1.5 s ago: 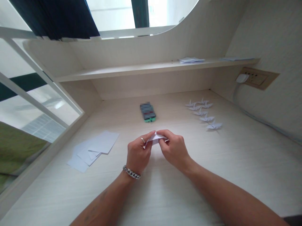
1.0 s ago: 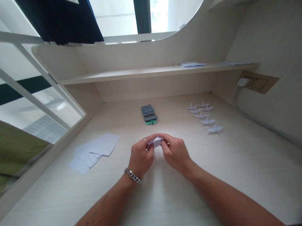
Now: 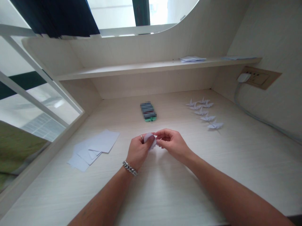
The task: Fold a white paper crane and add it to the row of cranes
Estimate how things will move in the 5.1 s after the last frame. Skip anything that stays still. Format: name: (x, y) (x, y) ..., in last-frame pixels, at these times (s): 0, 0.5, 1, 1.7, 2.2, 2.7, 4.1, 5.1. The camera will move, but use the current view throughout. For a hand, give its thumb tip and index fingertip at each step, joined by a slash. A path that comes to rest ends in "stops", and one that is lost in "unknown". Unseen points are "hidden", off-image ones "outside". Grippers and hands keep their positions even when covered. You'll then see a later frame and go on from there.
left hand: (156, 136)/(157, 137) (156, 138)/(158, 140) (157, 139)/(158, 134) (157, 141)/(157, 134) (156, 139)/(156, 133) (157, 141)/(158, 141) (153, 142)/(154, 133) (155, 141)/(152, 134)
right hand: (156, 141)/(153, 135) (155, 141)/(150, 135) (153, 142)/(153, 138) (158, 139)/(156, 137) (158, 138)/(157, 135) (157, 140)/(154, 138) (156, 141)/(155, 133) (152, 146)/(154, 136)

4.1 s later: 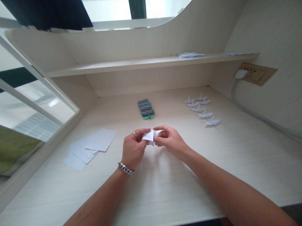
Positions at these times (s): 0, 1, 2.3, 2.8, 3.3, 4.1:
right hand: (153, 139)/(153, 131) (149, 144)/(151, 134) (152, 139)/(154, 130) (149, 142)/(152, 131) (154, 137)/(153, 128) (156, 136)/(153, 133)

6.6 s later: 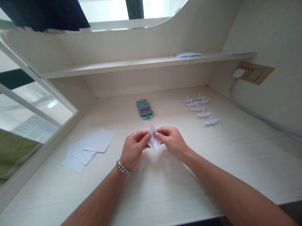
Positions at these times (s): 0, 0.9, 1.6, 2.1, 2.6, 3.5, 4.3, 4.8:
partly folded white origami paper: (154, 138) (156, 146) (156, 148) (156, 149) (156, 149) (153, 140) (152, 135) (152, 136)
left hand: (152, 135)/(153, 134) (157, 143)/(154, 145) (158, 145)/(155, 148) (158, 146)/(156, 148) (157, 145)/(156, 147) (153, 136)/(152, 137) (159, 144)/(154, 134) (158, 144)/(153, 134)
right hand: (153, 134)/(151, 137) (154, 136)/(153, 131) (154, 138)/(153, 131) (157, 129)/(158, 127) (155, 134)/(154, 131) (152, 140)/(151, 136) (153, 135)/(154, 131) (152, 136)/(153, 132)

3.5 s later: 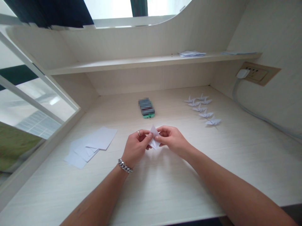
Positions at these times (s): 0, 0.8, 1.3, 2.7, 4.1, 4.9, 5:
left hand: (155, 135)/(154, 135) (160, 143)/(156, 133) (160, 142)/(155, 133) (159, 140)/(154, 130) (158, 140)/(154, 133) (153, 135)/(152, 138) (151, 133)/(150, 137)
right hand: (154, 138)/(152, 134) (155, 133)/(156, 130) (154, 134)/(155, 131) (155, 134)/(157, 131) (156, 131)/(160, 129) (156, 130)/(157, 133) (157, 129)/(158, 132)

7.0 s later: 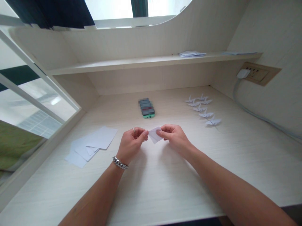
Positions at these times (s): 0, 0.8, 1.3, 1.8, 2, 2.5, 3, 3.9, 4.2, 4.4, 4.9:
partly folded white origami paper: (155, 135) (152, 132) (153, 132) (152, 133) (152, 133) (152, 133) (153, 130) (150, 139) (149, 137) stops
left hand: (149, 131)/(147, 135) (152, 132)/(151, 129) (153, 133)/(151, 131) (155, 135)/(153, 130) (154, 135)/(152, 130) (148, 132)/(152, 128) (149, 132)/(149, 125) (155, 138)/(153, 134) (153, 134)/(155, 134) (153, 134)/(155, 133) (153, 135)/(155, 131)
right hand: (156, 132)/(157, 134) (154, 135)/(153, 131) (154, 132)/(152, 132) (156, 131)/(153, 132) (155, 132)/(153, 133) (157, 130)/(154, 131) (159, 127)/(158, 125) (155, 133)/(153, 132) (154, 133)/(153, 133) stops

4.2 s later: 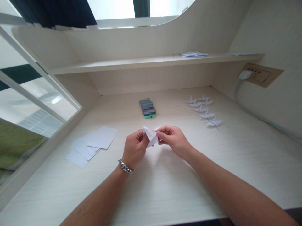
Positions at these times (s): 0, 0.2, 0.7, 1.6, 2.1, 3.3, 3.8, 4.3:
left hand: (154, 135)/(156, 134) (154, 134)/(156, 133) (154, 135)/(156, 131) (151, 147)/(158, 133) (154, 137)/(155, 130) stops

